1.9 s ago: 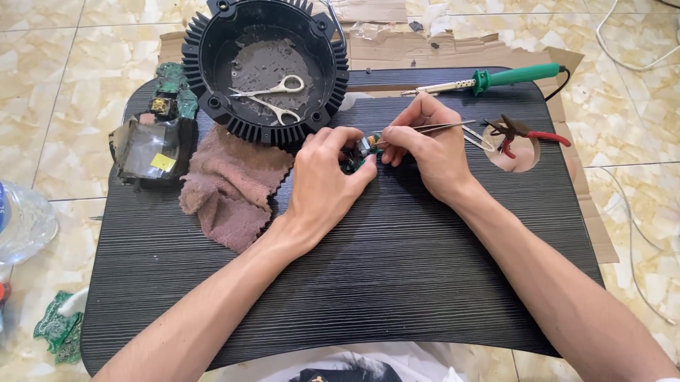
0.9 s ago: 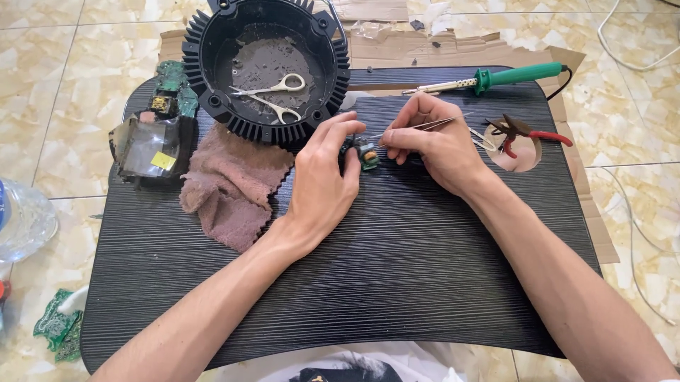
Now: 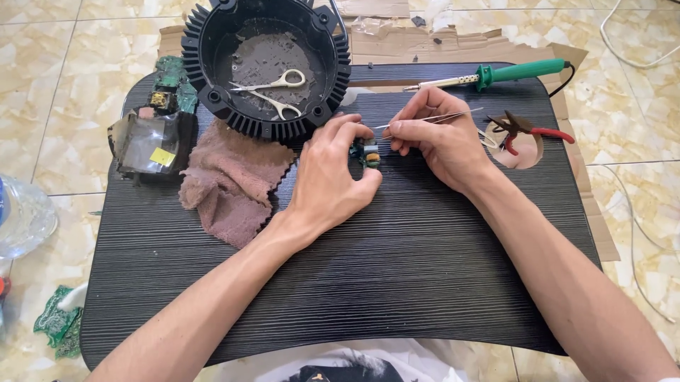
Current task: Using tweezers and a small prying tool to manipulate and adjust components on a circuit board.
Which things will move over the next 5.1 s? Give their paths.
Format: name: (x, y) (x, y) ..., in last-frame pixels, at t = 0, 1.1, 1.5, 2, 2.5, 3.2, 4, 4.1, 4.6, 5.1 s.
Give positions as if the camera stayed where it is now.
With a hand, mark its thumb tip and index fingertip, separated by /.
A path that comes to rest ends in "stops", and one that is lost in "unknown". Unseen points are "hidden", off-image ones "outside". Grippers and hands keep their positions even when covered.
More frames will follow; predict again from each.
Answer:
metal tweezers: (427, 120) (421, 124) (418, 146) (411, 165) (431, 121) (416, 131) (416, 127) (424, 122) (420, 123) (415, 150)
left hand: (370, 171)/(370, 137) (384, 163)/(356, 140) (384, 163)/(358, 139) (381, 164)/(359, 139) (385, 164)/(358, 140) (383, 164)/(357, 140) (380, 165)/(359, 140) (384, 166)/(357, 140) (380, 168)/(358, 141) (378, 168)/(356, 138)
right hand: (394, 126)/(405, 117) (384, 134)/(399, 128) (377, 145)/(390, 143) (377, 148)/(391, 163) (394, 127)/(405, 125) (380, 141)/(389, 134) (374, 133)/(388, 129) (382, 126)/(394, 123) (377, 131)/(388, 127) (373, 148)/(383, 144)

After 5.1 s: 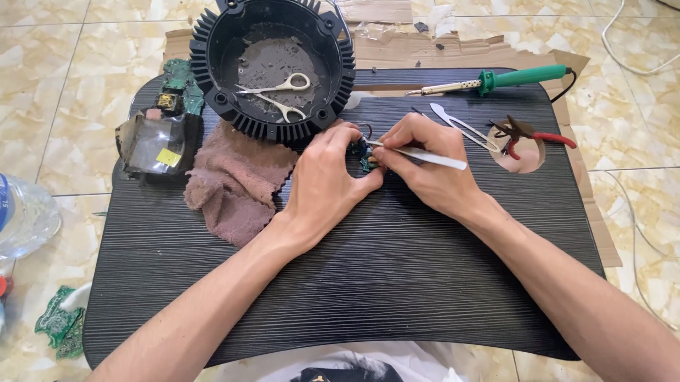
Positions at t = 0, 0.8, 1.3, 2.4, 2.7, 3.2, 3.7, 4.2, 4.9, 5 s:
metal tweezers: (418, 154) (423, 139) (425, 117) (424, 132) (437, 120) (432, 103) (425, 129) (424, 129) (428, 130) (429, 129)
left hand: (380, 171)/(359, 141) (383, 170)/(359, 140) (386, 168)/(360, 140) (384, 170)/(361, 143) (386, 170)/(361, 143) (387, 168)/(361, 140) (381, 169)/(362, 138) (382, 173)/(363, 140) (384, 165)/(367, 129) (385, 166)/(368, 126)
right hand: (375, 151)/(385, 147) (372, 141)/(386, 133) (394, 124)/(398, 122) (386, 138)/(398, 141) (404, 117)/(413, 122) (409, 96)/(419, 96) (402, 133)/(412, 125) (396, 135)/(410, 126) stops

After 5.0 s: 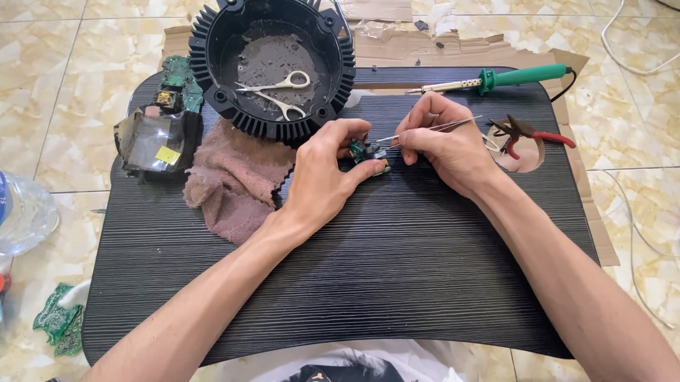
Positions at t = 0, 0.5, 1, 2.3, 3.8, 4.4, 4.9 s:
metal tweezers: (429, 128) (428, 131) (425, 134) (417, 158) (403, 176) (396, 186) (432, 135)
left hand: (385, 165)/(368, 125) (388, 168)/(371, 145) (379, 165)/(363, 144) (376, 165)/(357, 159) (373, 166)/(354, 161) (376, 166)/(354, 161) (375, 163)/(357, 142)
right hand: (399, 139)/(412, 129) (397, 144)/(410, 128) (393, 147)/(409, 135) (383, 158)/(401, 156) (367, 158)/(390, 170) (372, 161)/(381, 176) (402, 138)/(410, 129)

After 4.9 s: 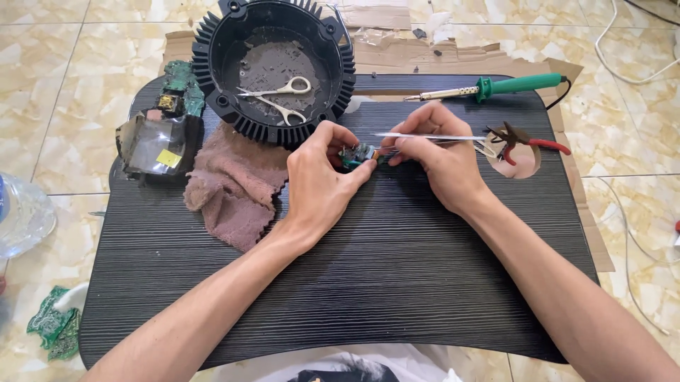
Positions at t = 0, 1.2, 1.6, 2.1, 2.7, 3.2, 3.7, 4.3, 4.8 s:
small green circuit board with components: (360, 155) (365, 145) (362, 150) (363, 147) (364, 145) stops
metal tweezers: (429, 137) (425, 134) (423, 138) (421, 136) (423, 136) (423, 128) stops
left hand: (373, 165)/(355, 144) (361, 156)/(360, 144) (367, 163)/(358, 149) (363, 162)/(359, 151) (361, 156)/(359, 150) stops
right hand: (399, 140)/(407, 131) (394, 143)/(398, 133) (393, 147)/(395, 136) (389, 143)/(392, 136) (389, 143)/(395, 135) (388, 138)/(395, 136) (385, 136)/(399, 136) (387, 137)/(402, 137) (388, 133)/(404, 136)

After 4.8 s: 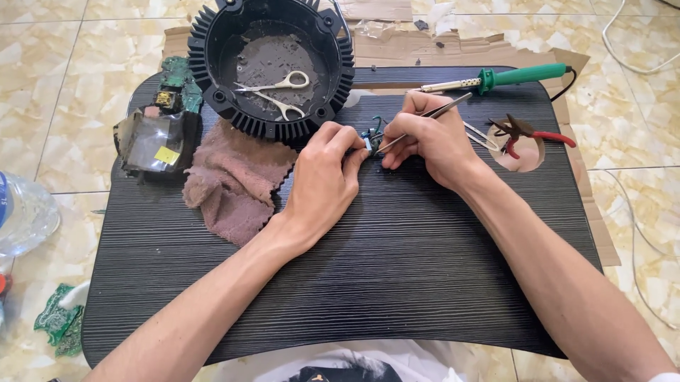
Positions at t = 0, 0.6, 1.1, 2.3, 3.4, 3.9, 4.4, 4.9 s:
small green circuit board with components: (369, 141) (368, 142) (362, 139) (362, 138) (367, 138) (366, 136) (362, 136) (340, 106)
metal tweezers: (424, 121) (419, 122) (427, 157) (418, 128) (406, 112) (427, 130) (421, 132) (430, 148)
left hand: (365, 151)/(362, 151) (365, 151)/(361, 152) (362, 150)/(356, 151) (363, 145)/(357, 147) (360, 143)/(360, 148) (363, 145)/(358, 144) (362, 144)/(356, 126) (336, 119)/(327, 90)
right hand: (388, 129)/(405, 132) (385, 135)/(398, 138) (393, 161)/(402, 170) (381, 141)/(393, 144) (379, 143)/(392, 145) (386, 142)/(392, 142) (382, 143)/(386, 144) (403, 136)/(387, 164)

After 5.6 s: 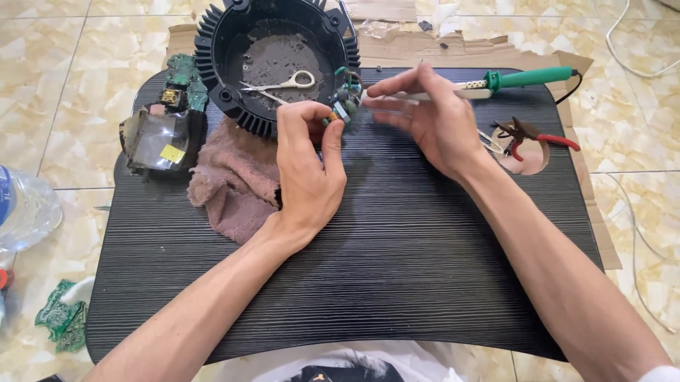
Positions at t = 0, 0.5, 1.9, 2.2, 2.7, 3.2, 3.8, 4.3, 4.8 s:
small green circuit board with components: (343, 104) (358, 112) (375, 145) (382, 153) (381, 152) (376, 153) (372, 155) (372, 149) (371, 148)
metal tweezers: (409, 97) (406, 75) (439, 114) (437, 116) (436, 116) (438, 114) (433, 115) (434, 117) (432, 122)
left hand: (337, 124)/(330, 112) (352, 137)/(345, 126) (373, 157)/(365, 155) (365, 158)/(374, 150) (391, 158)/(378, 139) (373, 160)/(384, 144) (384, 170)/(370, 138) stops
right hand: (426, 66)/(390, 86) (406, 58)/(385, 62) (417, 116)/(408, 105) (413, 117)/(406, 108) (411, 118)/(405, 109) (413, 116)/(405, 107) (405, 119)/(402, 110) (404, 113)/(418, 120) (400, 120)/(416, 123)

